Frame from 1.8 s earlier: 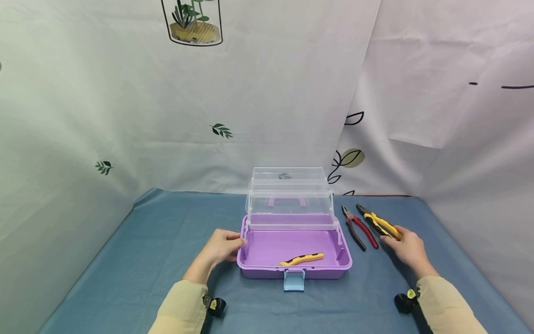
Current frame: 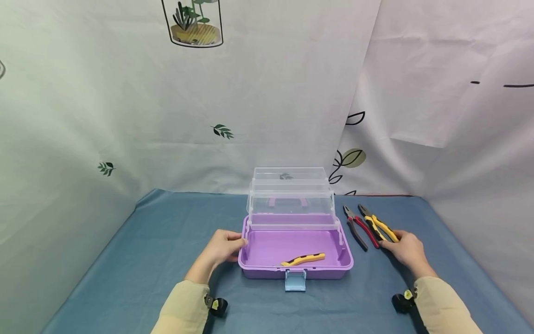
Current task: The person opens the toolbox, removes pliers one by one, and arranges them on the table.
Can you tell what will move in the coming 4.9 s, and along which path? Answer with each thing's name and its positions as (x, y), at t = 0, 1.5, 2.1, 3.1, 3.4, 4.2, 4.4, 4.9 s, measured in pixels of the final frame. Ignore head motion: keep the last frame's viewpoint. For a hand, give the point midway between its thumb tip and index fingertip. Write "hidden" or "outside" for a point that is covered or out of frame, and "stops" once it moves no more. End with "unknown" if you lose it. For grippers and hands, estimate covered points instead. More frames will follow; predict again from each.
right hand: (389, 239) (383, 238) (365, 235) (342, 242) (335, 248) (321, 250) (318, 250) (314, 254)

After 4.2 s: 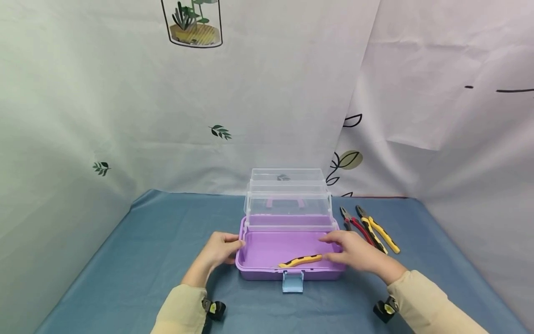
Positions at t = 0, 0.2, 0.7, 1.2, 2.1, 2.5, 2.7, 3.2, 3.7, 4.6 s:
right hand: (319, 251) (316, 251) (312, 255) (309, 259) (304, 268) (305, 266) (302, 264) (306, 264) (304, 264) (304, 256)

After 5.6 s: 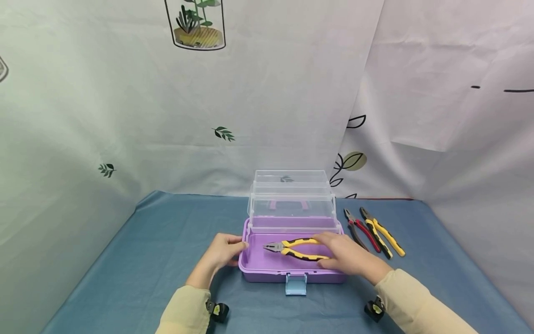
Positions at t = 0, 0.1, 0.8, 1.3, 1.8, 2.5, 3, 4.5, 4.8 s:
yellow and black pliers: (297, 249) (296, 248) (299, 242) (306, 238) (314, 232) (330, 227) (344, 225) (373, 222) (380, 221)
right hand: (310, 254) (311, 253) (315, 250) (322, 250) (330, 248) (347, 246) (359, 245) (386, 242) (393, 241)

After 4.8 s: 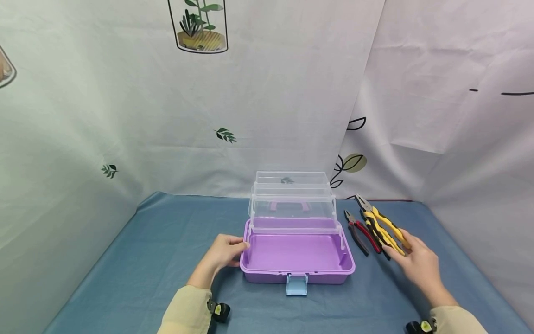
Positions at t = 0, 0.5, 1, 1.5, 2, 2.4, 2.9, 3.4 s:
yellow and black pliers: (380, 222) (387, 219) (392, 220) (394, 220) (395, 219) (396, 222) (395, 226) (395, 228)
right hand: (393, 241) (399, 240) (404, 240) (405, 238) (407, 236) (409, 238) (409, 239) (408, 243)

